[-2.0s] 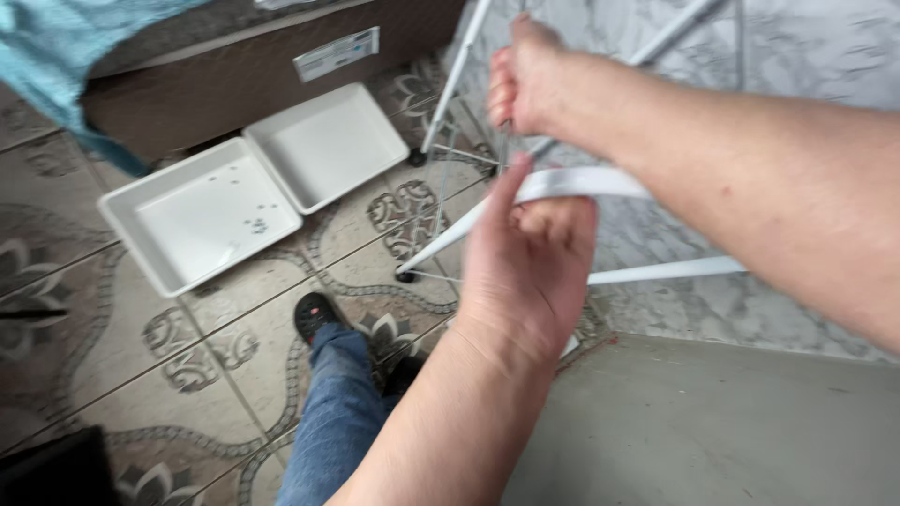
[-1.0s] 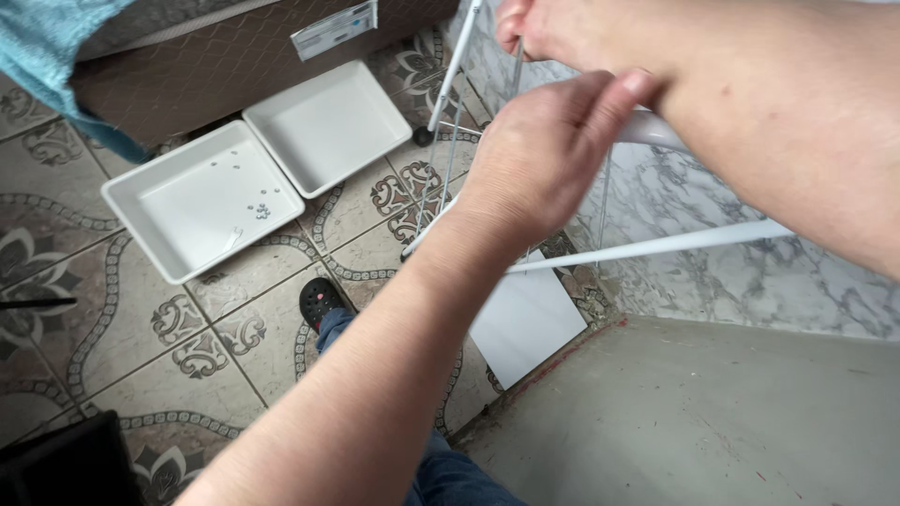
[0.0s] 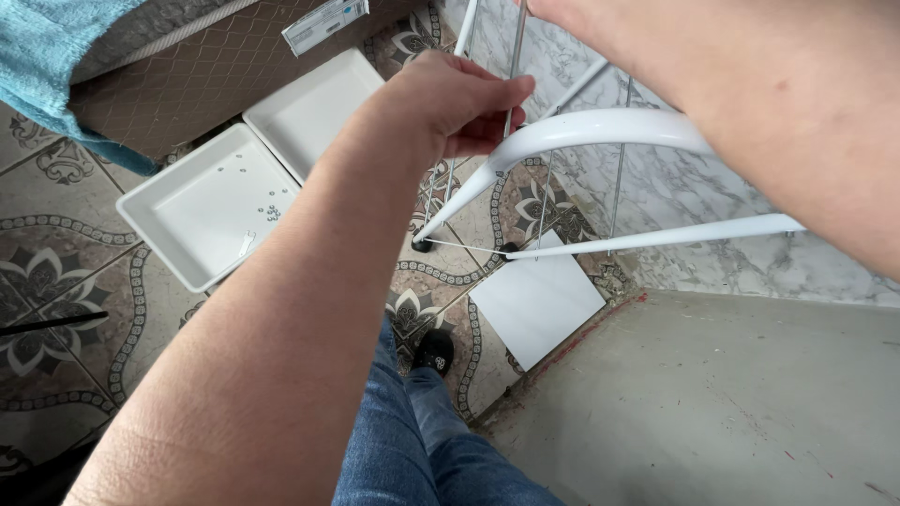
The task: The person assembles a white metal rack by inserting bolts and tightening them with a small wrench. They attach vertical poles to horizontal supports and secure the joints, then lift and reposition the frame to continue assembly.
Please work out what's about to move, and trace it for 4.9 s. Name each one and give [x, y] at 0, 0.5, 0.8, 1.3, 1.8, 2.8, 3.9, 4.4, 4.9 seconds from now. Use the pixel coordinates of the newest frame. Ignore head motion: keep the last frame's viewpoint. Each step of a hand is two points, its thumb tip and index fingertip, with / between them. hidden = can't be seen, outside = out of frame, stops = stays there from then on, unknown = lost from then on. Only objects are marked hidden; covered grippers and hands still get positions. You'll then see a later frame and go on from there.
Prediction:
white tubular metal rack: [574, 128] [573, 155] [555, 156] [549, 192] [542, 197] [549, 213] [546, 195] [554, 189] [544, 193]
thin silver metal rod: [519, 35] [519, 17] outside outside outside outside outside stops
left hand: [530, 90]/[519, 98] [509, 106]/[502, 107] [512, 94]/[515, 103] [515, 101]/[513, 111] [504, 114]/[475, 120] [516, 110]/[509, 126] [498, 113]/[500, 128] [497, 103]/[507, 119] [498, 122]/[479, 135]
right hand: [617, 92]/[615, 106] outside outside outside outside outside/[514, 11] [489, 3]/[497, 17] outside outside

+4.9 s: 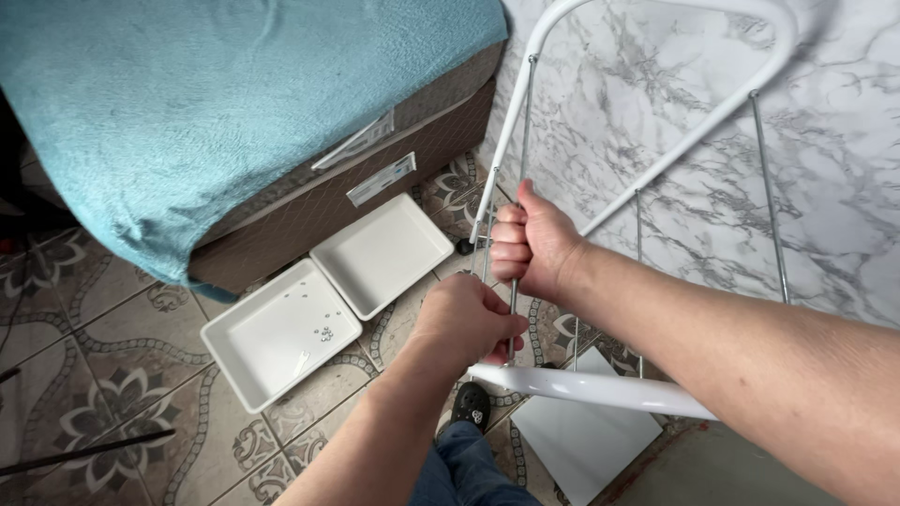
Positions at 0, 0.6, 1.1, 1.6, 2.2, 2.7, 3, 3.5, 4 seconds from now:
white tubular metal rack: [570, 384] [566, 373] [562, 366] [563, 371] [575, 386] [564, 384] [562, 379] [564, 367] [564, 359]
left hand: [523, 325]/[509, 333] [521, 331]/[524, 336] [519, 331]/[505, 332] [522, 330]/[513, 333] [523, 331]/[530, 333] [513, 335]/[524, 336] [516, 336]/[508, 336] [522, 310]/[516, 315] [521, 294]/[527, 297]
right hand: [527, 177]/[526, 223] [533, 178]/[532, 223] [528, 179]/[531, 222] [532, 180]/[521, 216] [534, 177]/[512, 218] [526, 176]/[511, 204] [530, 167]/[528, 203] [524, 161]/[513, 178] [535, 154]/[512, 159]

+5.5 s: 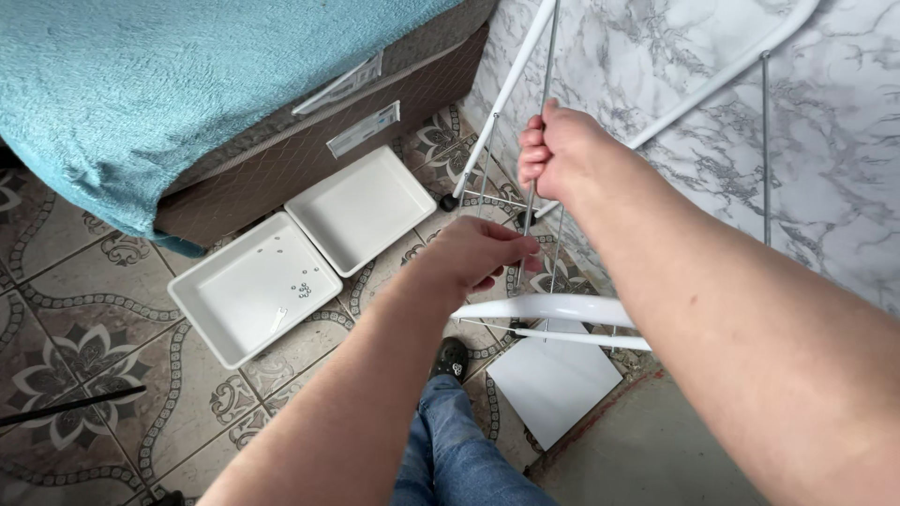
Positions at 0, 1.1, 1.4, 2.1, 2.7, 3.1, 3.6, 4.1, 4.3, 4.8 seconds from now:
white tubular metal rack: [565, 305] [553, 304] [551, 316] [570, 302] [564, 287] [565, 277] [562, 272] [586, 265] [583, 274] [593, 279]
thin silver metal rod: [540, 138] [527, 148] [517, 145] [545, 136] [543, 133] [546, 138] [550, 134] [560, 127] [556, 113] [565, 119]
left hand: [540, 250]/[531, 256] [522, 253]/[509, 259] [523, 257]/[513, 267] [541, 256]/[518, 252] [534, 249]/[527, 247] [538, 246]/[525, 250] [542, 245]/[525, 242] [539, 228]/[549, 231] [545, 235]/[546, 234] [554, 208]/[560, 217]
right hand: [553, 101]/[540, 126] [548, 86]/[545, 126] [530, 113]/[519, 130] [551, 108]/[535, 132] [562, 105]/[540, 138] [568, 96]/[556, 138] [560, 106]/[531, 142] [576, 89]/[573, 137] [564, 95]/[550, 128] [574, 88]/[562, 129]

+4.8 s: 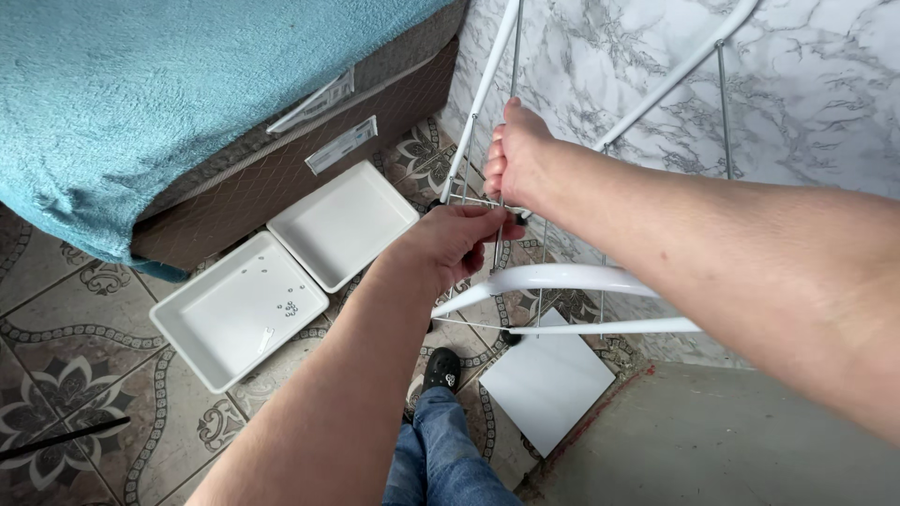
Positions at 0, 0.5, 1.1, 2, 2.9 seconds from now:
white tubular metal rack: [551, 275] [544, 290] [529, 279] [532, 273] [511, 271]
left hand: [507, 212]/[514, 219] [507, 228]/[498, 233] [487, 225]/[498, 230] [491, 229]/[495, 236] [496, 238]/[488, 237]
right hand: [517, 101]/[509, 138] [505, 109]/[496, 136] [505, 87]/[508, 127] [505, 107]/[493, 139] [500, 105]/[483, 144]

